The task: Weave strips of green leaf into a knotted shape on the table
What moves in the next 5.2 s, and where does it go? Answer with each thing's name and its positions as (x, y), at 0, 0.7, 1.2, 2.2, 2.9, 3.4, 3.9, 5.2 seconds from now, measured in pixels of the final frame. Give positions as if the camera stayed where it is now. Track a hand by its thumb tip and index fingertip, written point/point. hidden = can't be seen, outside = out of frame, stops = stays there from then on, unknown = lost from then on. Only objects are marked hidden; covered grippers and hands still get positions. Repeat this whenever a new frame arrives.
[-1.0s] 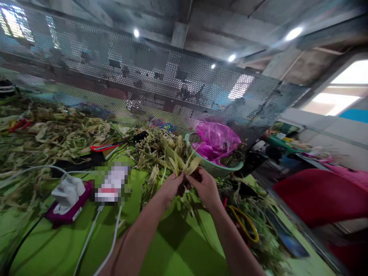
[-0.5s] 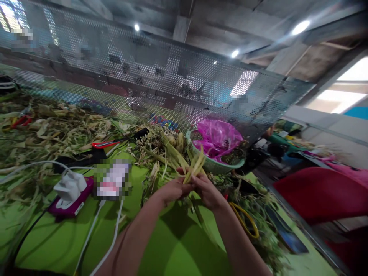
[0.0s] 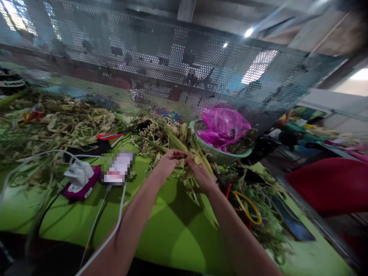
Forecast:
bunch of pale green leaf strips: (191, 159) (178, 157) (174, 156) (173, 153) (176, 152) (172, 155) (189, 163) (170, 158)
left hand: (182, 163)/(185, 155) (180, 150)/(181, 153) (175, 151)/(181, 150) (175, 151)/(180, 145) (181, 154)/(186, 153) (175, 149)/(178, 157) (194, 165)/(199, 167) (167, 145)/(170, 152)
right hand: (188, 157)/(187, 166) (192, 158)/(190, 155) (180, 165)/(181, 166) (177, 167)/(177, 169) (181, 165)/(182, 172) (171, 180)/(175, 185) (192, 160)/(189, 161) (175, 166)/(172, 168)

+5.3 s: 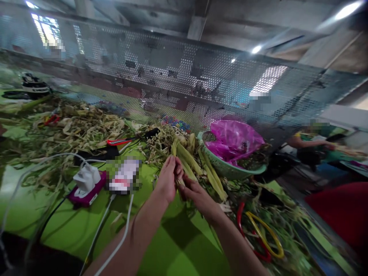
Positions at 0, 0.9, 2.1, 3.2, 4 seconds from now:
bunch of pale green leaf strips: (177, 169) (164, 167) (152, 154) (156, 161) (158, 163)
small curled leaf scrap: hidden hidden (206, 179) outside hidden
left hand: (175, 155)/(178, 163) (159, 148)/(161, 156) (150, 142)/(154, 151) (155, 145)/(157, 152) (156, 146)/(158, 154)
right hand: (178, 183)/(177, 187) (171, 195)/(175, 202) (207, 173)/(209, 169) outside (239, 259)/(233, 246)

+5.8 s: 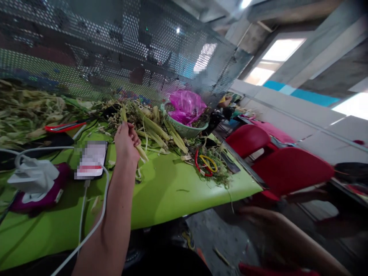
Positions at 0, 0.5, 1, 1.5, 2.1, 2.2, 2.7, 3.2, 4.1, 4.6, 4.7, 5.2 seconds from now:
bunch of pale green leaf strips: (132, 136) (132, 136) (130, 135) (132, 139) (139, 141) (143, 145) (143, 142) (147, 144) (146, 144) (147, 145) (146, 145) (151, 144)
thin tying strand: hidden hidden hidden hidden hidden hidden hidden hidden (224, 156) (230, 152) (231, 148) (221, 106)
left hand: (127, 119)/(131, 128) (125, 118)/(129, 127) (121, 117)/(126, 125) (124, 117)/(128, 126) (142, 130)/(142, 137) (144, 128)/(144, 136) (143, 125)/(144, 133) (147, 125)/(149, 133) (147, 126)/(148, 134) (148, 126)/(149, 134) (147, 127)/(149, 133) (156, 127)/(155, 135)
right hand: (246, 218)/(240, 214) (154, 177)/(156, 155) (158, 189)/(151, 166) (211, 233)/(214, 232) (198, 163)/(194, 164) (195, 161)/(190, 159) (215, 156)/(211, 153) (216, 151)/(215, 153) (224, 158)/(223, 158) (230, 153)/(230, 153) (232, 148)/(233, 148) (225, 108)/(224, 104)

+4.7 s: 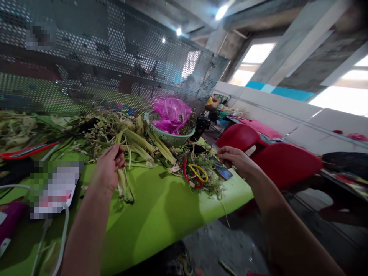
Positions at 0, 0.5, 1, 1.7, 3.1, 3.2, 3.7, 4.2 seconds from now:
bunch of pale green leaf strips: (121, 165) (125, 163) (127, 150) (127, 157) (130, 157) (134, 154) (158, 167) (136, 149)
thin tying strand: (217, 156) (193, 118) (130, 131) (150, 122) (140, 152) (144, 151) (153, 155) (141, 158)
left hand: (121, 143)/(123, 151) (129, 144)/(130, 152) (127, 142)/(132, 150) (133, 145)/(137, 155) (135, 151)/(137, 157) (137, 153)/(139, 158) (156, 170)/(157, 177) (137, 150)/(140, 156)
right hand: (217, 156)/(218, 155) (196, 119)/(196, 115) (135, 130)/(133, 127) (163, 112)/(164, 109) (144, 151)/(147, 152) (148, 150)/(151, 152) (154, 148)/(156, 149) (149, 161)/(146, 164)

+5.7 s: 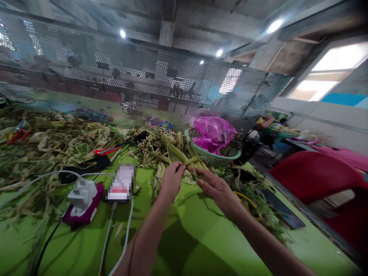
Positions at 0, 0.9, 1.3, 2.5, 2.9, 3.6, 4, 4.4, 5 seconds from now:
bunch of pale green leaf strips: (185, 165) (189, 181) (190, 163) (202, 186) (189, 167) (193, 174) (201, 173) (193, 195) (187, 198)
thin tying strand: (190, 169) (201, 171) (195, 170) (206, 173) (190, 177) (193, 174) (201, 172) (197, 177) (197, 180)
left hand: (185, 165)/(186, 170) (193, 178)/(196, 182) (190, 166)/(192, 169) (203, 185)/(205, 187) (188, 168)/(189, 170) (190, 171)/(193, 169) (201, 178)/(203, 173) (195, 176)/(191, 180) (195, 181)/(193, 178)
right hand: (197, 179)/(192, 169) (211, 167)/(208, 166) (202, 174)/(204, 179) (211, 167)/(208, 168) (196, 186)/(191, 187) (196, 177)/(195, 174) (203, 170)/(204, 176) (200, 178)/(199, 179) (200, 182)/(199, 185)

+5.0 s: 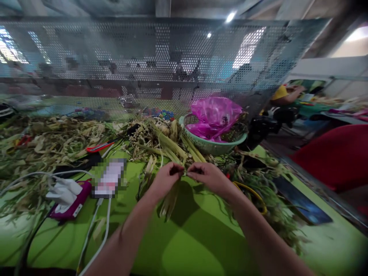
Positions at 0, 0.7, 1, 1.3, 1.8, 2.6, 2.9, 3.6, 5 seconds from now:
bunch of pale green leaf strips: (174, 192) (175, 193) (175, 187) (175, 188) (172, 191) (174, 187) (175, 186) (174, 186) (175, 172)
left hand: (183, 173)/(182, 170) (188, 176)/(185, 176) (184, 170)/(177, 169) (184, 173)/(178, 169) (176, 174)/(181, 168) (180, 170)/(183, 168) (179, 171)/(181, 169) (178, 170)/(179, 167) (177, 164)/(174, 166)
right hand: (188, 174)/(188, 176) (187, 169)/(185, 169) (186, 170)/(187, 172) (187, 168)/(184, 167) (186, 173)/(184, 173) (184, 172)/(184, 170) (188, 167)/(188, 166) (184, 167)/(185, 165) (189, 163)/(191, 165)

